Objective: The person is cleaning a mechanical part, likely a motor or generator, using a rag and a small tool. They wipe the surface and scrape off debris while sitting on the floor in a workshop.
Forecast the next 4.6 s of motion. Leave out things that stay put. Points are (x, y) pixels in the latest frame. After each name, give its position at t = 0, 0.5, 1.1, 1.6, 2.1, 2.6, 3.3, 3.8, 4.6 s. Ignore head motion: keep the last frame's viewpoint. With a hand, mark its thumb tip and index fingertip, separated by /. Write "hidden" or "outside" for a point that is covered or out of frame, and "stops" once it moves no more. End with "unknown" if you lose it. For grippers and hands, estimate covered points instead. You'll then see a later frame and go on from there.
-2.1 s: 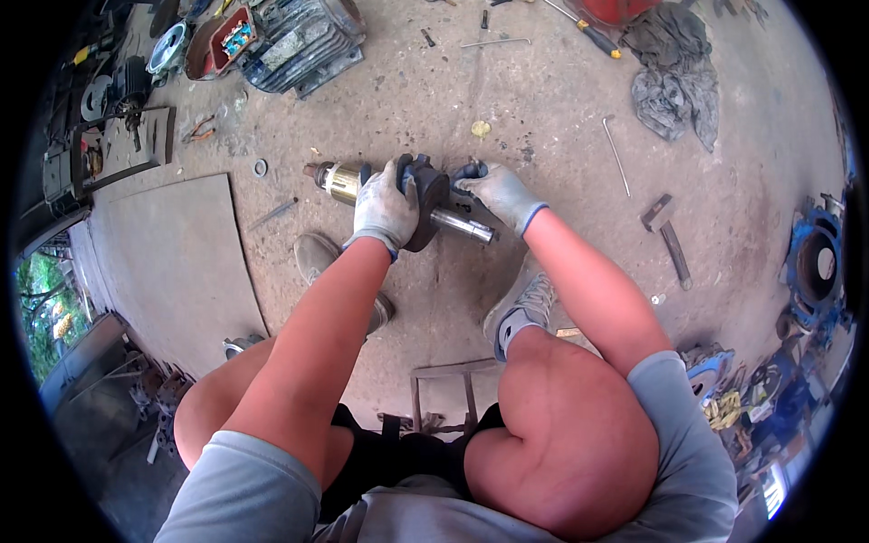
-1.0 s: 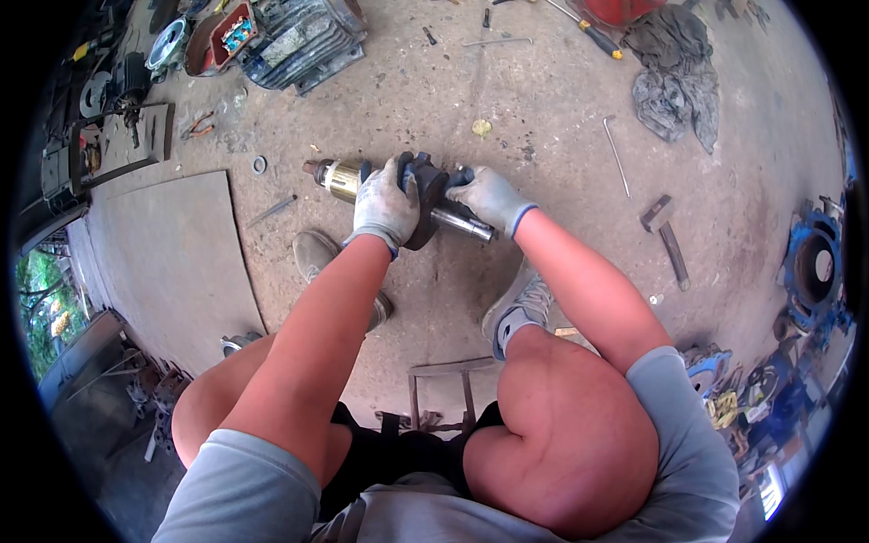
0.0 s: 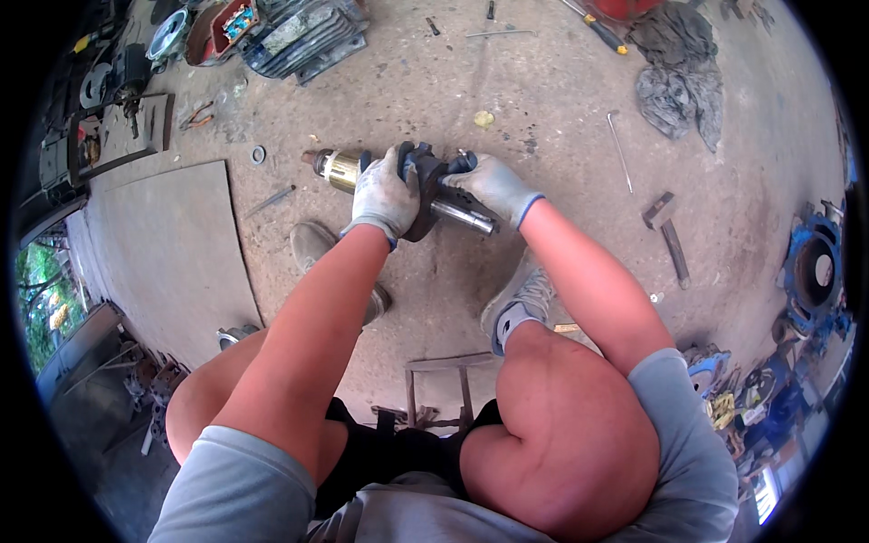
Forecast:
small silver wrench: (464, 157) (465, 158) (469, 173) (463, 173) (463, 176) (466, 173) (475, 176) (458, 168) (461, 173)

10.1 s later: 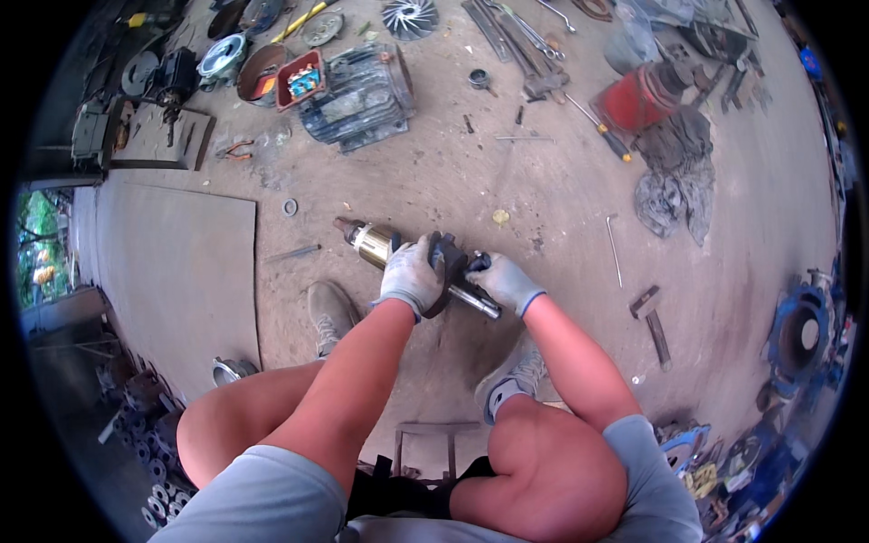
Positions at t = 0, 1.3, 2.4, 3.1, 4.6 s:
motor rotor with steel shaft and dark end cover: (437, 274) (435, 273) (435, 274) (437, 274) (443, 244)
small silver wrench: (477, 259) (476, 264) (476, 258) (484, 261) (529, 267)
left hand: (438, 257)/(431, 236) (434, 258)/(429, 237) (432, 258)/(430, 234) (435, 258)/(432, 234) (408, 182)/(408, 177)
right hand: (467, 274)/(469, 273) (466, 279)/(465, 274) (463, 273)/(463, 270) (471, 279)/(474, 275) (537, 256)/(528, 247)

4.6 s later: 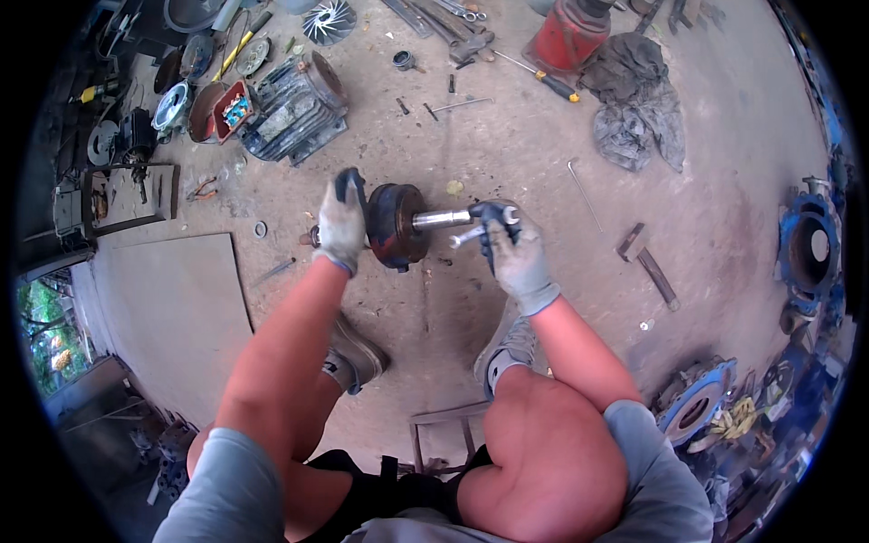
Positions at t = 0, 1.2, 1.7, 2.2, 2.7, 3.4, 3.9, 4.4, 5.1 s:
small silver wrench: (482, 229) (424, 264) (428, 250) (435, 245) (427, 232) (434, 249) (428, 247) (423, 246) (449, 237)
left hand: (351, 176)/(353, 171) (379, 194)/(379, 189) (374, 197)/(371, 188) (372, 198)/(369, 190) (378, 196)/(374, 188) stops
right hand: (488, 216)/(477, 209) (428, 286)/(418, 268) (440, 265)/(436, 253) (453, 255)/(452, 241) (433, 231)/(438, 222) (443, 262)/(443, 253) (430, 256)/(428, 274) (422, 256)/(427, 275) (454, 246)/(462, 237)

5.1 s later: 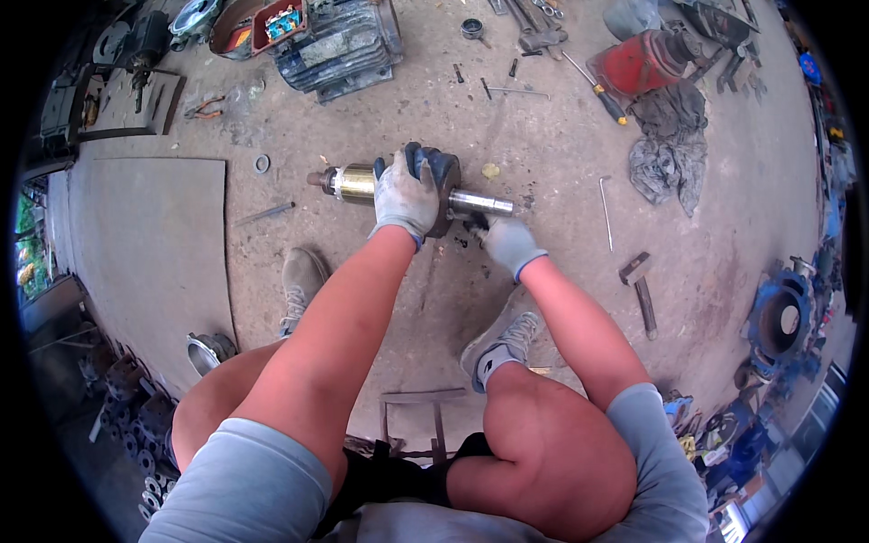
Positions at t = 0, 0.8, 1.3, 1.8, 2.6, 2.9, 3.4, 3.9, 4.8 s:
small silver wrench: (470, 219) (477, 197) (465, 180) (457, 230) (455, 230) (453, 234) (453, 232) (455, 233) (481, 221)
right hand: (473, 229)/(482, 222) (491, 188)/(473, 192) (463, 162)/(456, 175) (455, 250)/(458, 216) (455, 254)/(465, 206) (452, 278)/(461, 240) (454, 258)/(445, 250) (457, 252)/(450, 250) (493, 237)/(500, 219)

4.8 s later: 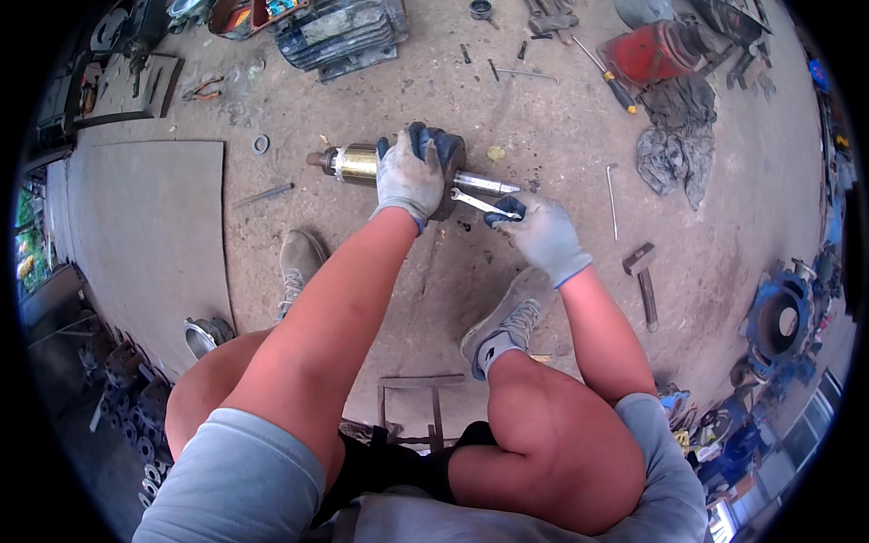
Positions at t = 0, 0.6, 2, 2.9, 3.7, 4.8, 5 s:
small silver wrench: (483, 205) (471, 194) (481, 208) (473, 183) (470, 227) (463, 184) (455, 205)
right hand: (496, 221)/(504, 203) (484, 200)/(494, 203) (488, 230)/(492, 217) (491, 179)/(492, 180) (476, 256)/(478, 230) (460, 156)/(476, 172) (455, 222)/(463, 182)

